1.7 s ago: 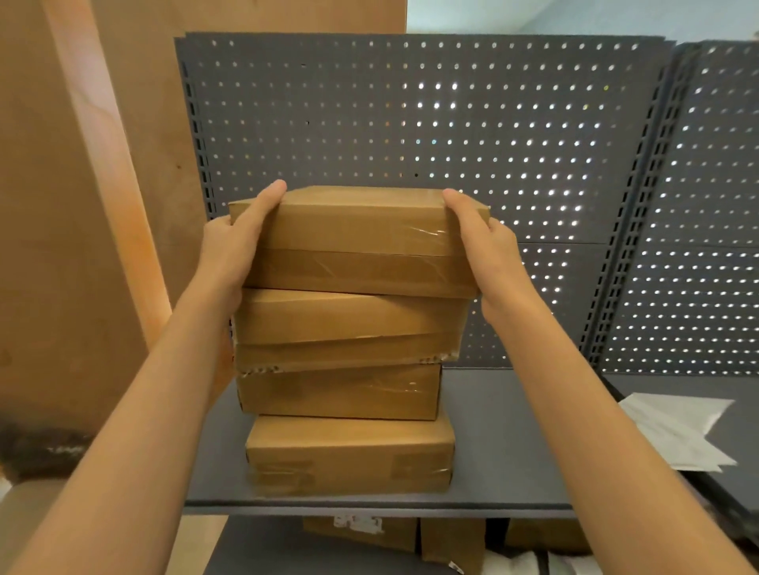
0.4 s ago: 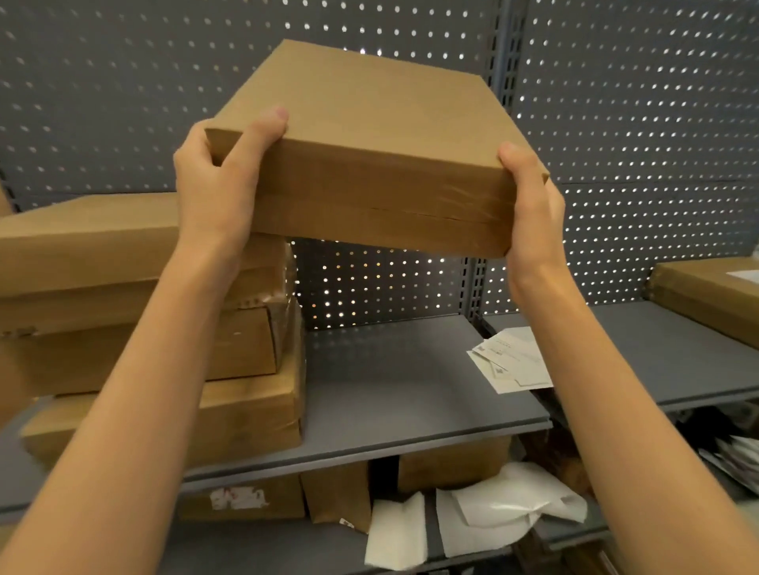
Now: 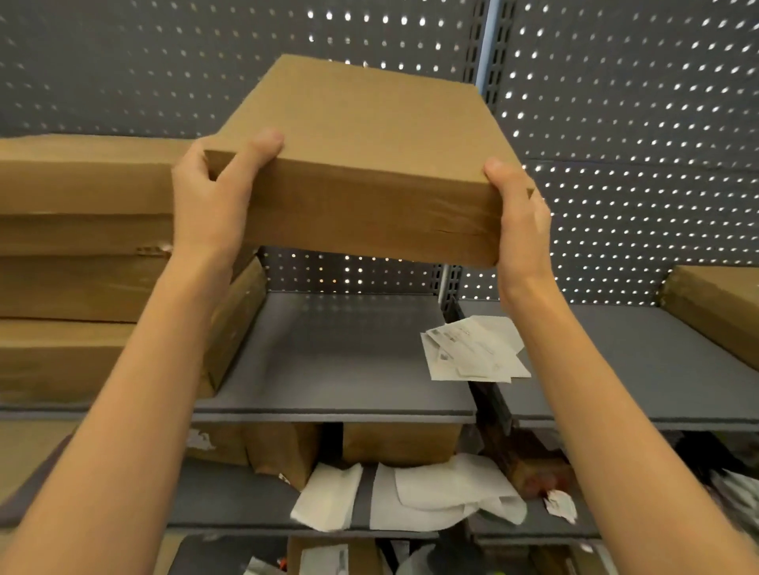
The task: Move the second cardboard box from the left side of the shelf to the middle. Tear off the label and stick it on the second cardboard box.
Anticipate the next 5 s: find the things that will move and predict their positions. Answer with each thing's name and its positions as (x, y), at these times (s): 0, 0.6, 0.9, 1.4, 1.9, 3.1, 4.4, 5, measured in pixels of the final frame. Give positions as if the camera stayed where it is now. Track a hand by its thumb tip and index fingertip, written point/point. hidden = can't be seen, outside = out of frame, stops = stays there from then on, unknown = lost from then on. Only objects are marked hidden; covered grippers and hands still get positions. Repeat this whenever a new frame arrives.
flat brown cardboard box: (368, 160) (355, 304) (348, 316) (346, 315) (355, 310) stops
folded strip of shipping labels: (474, 349) (474, 349) (474, 349) (474, 349) (474, 349) (474, 349) (502, 355) (498, 354)
left hand: (276, 131)/(258, 144) (283, 301)/(253, 292) (280, 315)/(254, 305) (284, 314)/(255, 300) (332, 287)/(323, 268) (471, 305)/(473, 289) (484, 266)/(487, 269) (481, 260)/(483, 264)
right hand: (492, 161)/(475, 163) (430, 305)/(435, 292) (420, 316)/(429, 305) (421, 319)/(426, 308) (444, 300)/(448, 284) (493, 329)/(480, 311) (504, 282)/(493, 283) (503, 278)/(492, 280)

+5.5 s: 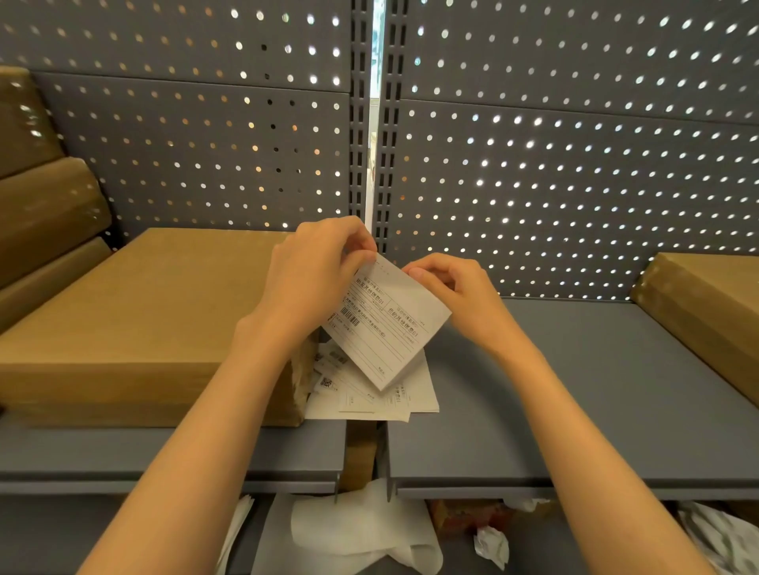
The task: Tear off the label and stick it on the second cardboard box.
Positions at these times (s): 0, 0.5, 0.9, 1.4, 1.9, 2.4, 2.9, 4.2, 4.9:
white shipping label: (385, 320) (386, 310) (389, 297) (382, 266) (361, 243) (323, 228) (306, 232) (176, 258) (190, 272)
folded strip of shipping labels: (379, 389) (371, 384) (374, 377) (389, 365) (391, 360) (382, 364) (393, 356) stops
left hand: (372, 244)/(373, 248) (372, 234)/(370, 241) (355, 229)/(356, 234) (332, 219)/(334, 221) (300, 201)/(305, 199) (261, 183)/(268, 181) (241, 183)/(249, 184) (92, 216)/(88, 189) (150, 245)/(140, 227)
right hand: (410, 268)/(396, 276) (417, 286)/(401, 289) (419, 278)/(405, 295) (429, 286)/(415, 293) (434, 292)/(422, 302) (439, 295)/(431, 305) (440, 284)/(425, 281) (230, 230)/(239, 220) (230, 251)/(224, 252)

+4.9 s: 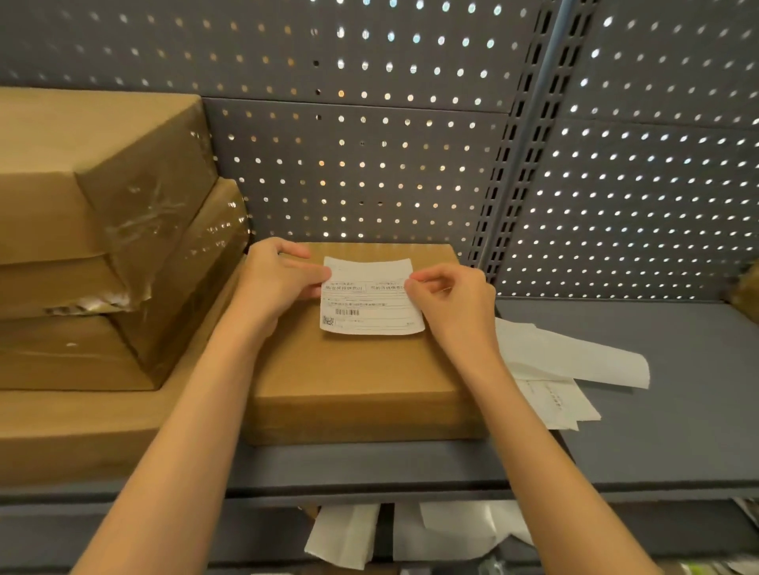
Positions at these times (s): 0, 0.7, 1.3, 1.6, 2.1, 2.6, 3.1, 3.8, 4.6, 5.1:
left hand: (331, 271)/(311, 251) (335, 273)/(317, 258) (334, 277)/(319, 260) (334, 278)/(320, 260) (338, 281)/(314, 260) (351, 260)/(356, 258) (345, 291)/(344, 262) (331, 317)/(330, 281) (333, 346)/(330, 300) (317, 349)/(288, 302)
right hand: (410, 277)/(407, 278) (413, 279)/(407, 282) (420, 280)/(409, 293) (419, 280)/(417, 293) (418, 276)/(421, 291) (403, 261)/(405, 287) (399, 286)/(397, 267) (404, 313)/(406, 286) (411, 347)/(411, 308) (421, 343)/(431, 308)

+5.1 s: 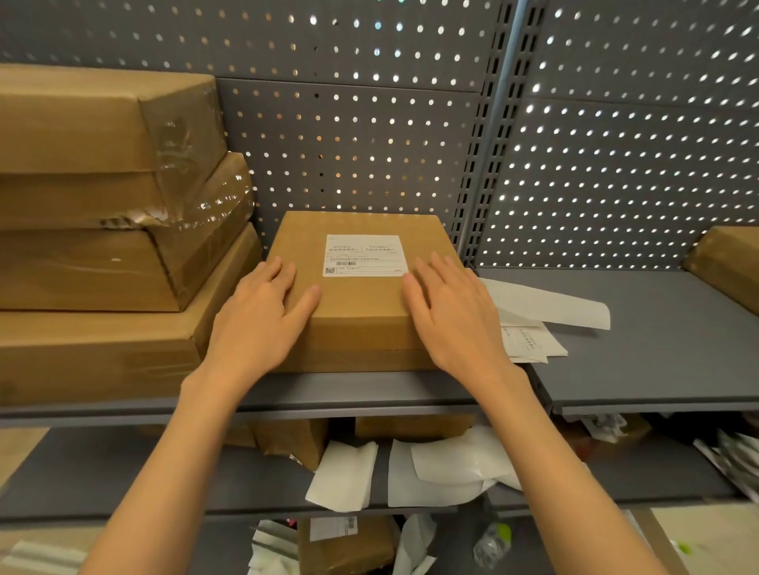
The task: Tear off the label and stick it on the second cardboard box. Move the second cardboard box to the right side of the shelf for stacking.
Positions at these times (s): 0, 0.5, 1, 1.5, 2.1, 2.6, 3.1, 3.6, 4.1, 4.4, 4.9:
flat brown cardboard box: (362, 292) (364, 291) (411, 222) (731, 229) outside outside outside outside outside outside outside
white shipping label: (364, 256) (365, 256) (416, 200) (734, 206) outside outside outside outside outside outside outside
left hand: (318, 283)/(291, 249) (302, 276)/(281, 272) (334, 246)/(289, 209) (601, 252)/(543, 200) outside outside outside outside outside outside outside
right hand: (407, 275)/(417, 254) (435, 278)/(443, 276) (498, 265)/(526, 236) outside outside outside outside outside outside outside outside

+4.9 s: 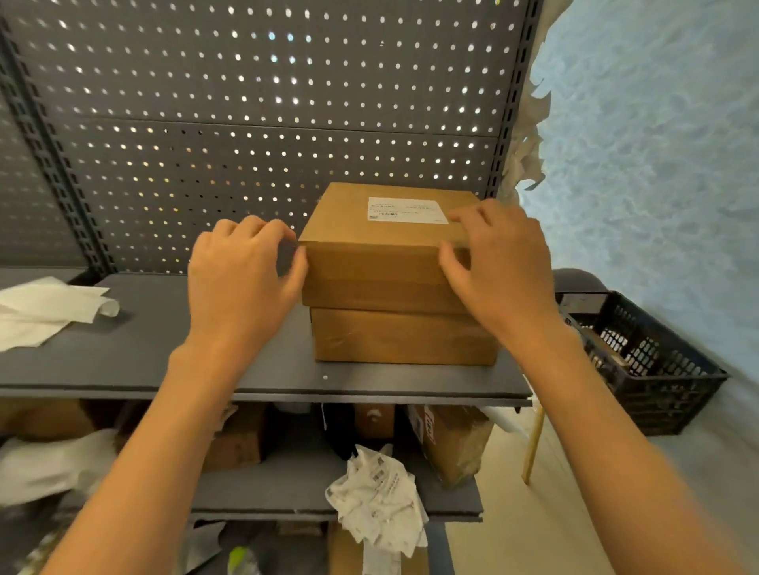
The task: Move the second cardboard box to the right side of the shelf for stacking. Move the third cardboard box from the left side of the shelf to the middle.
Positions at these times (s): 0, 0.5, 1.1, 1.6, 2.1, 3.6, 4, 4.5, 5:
left hand: (299, 244)/(283, 242) (117, 308)/(99, 300) outside outside outside outside outside outside outside
right hand: (448, 236)/(452, 214) (302, 284)/(314, 270) outside outside outside outside outside outside outside

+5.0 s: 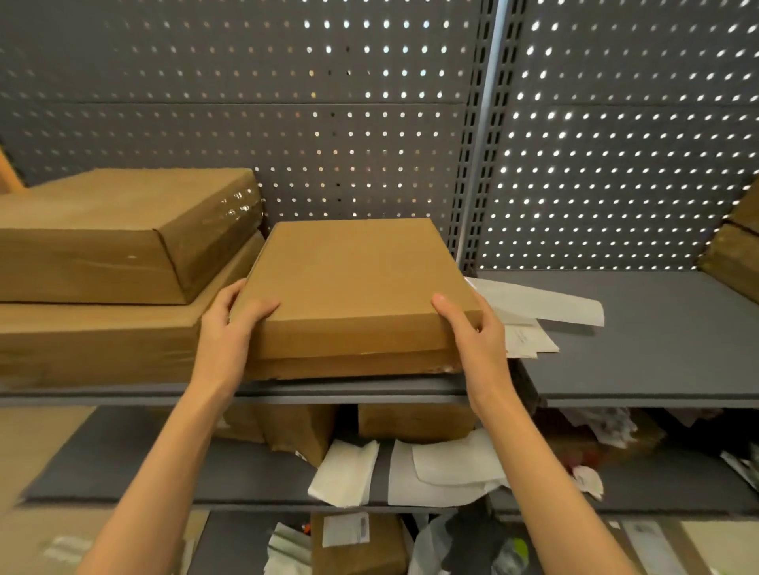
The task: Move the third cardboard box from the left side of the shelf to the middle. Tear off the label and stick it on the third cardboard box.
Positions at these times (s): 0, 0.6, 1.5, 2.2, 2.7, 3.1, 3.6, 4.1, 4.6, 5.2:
folded strip of shipping labels: (528, 315) (528, 315) (528, 315) (528, 315) (512, 308) (529, 282) (531, 285) (528, 287) (527, 298) (552, 290)
left hand: (273, 295)/(255, 268) (278, 289)/(258, 267) (378, 261)/(371, 248) (495, 257)/(480, 252) (507, 258)/(490, 245) (505, 260)/(510, 215) (541, 251)/(533, 218) (515, 241)/(517, 226) (518, 242)/(521, 238) (519, 237)/(517, 238)
right hand: (437, 292)/(453, 273) (432, 294)/(450, 276) (469, 269)/(469, 270) (501, 316)/(502, 282) (530, 267)/(514, 267) (562, 233)/(550, 254) (571, 232)/(548, 251) (563, 232)/(551, 225) (533, 255)/(526, 227) (555, 226)/(555, 210)

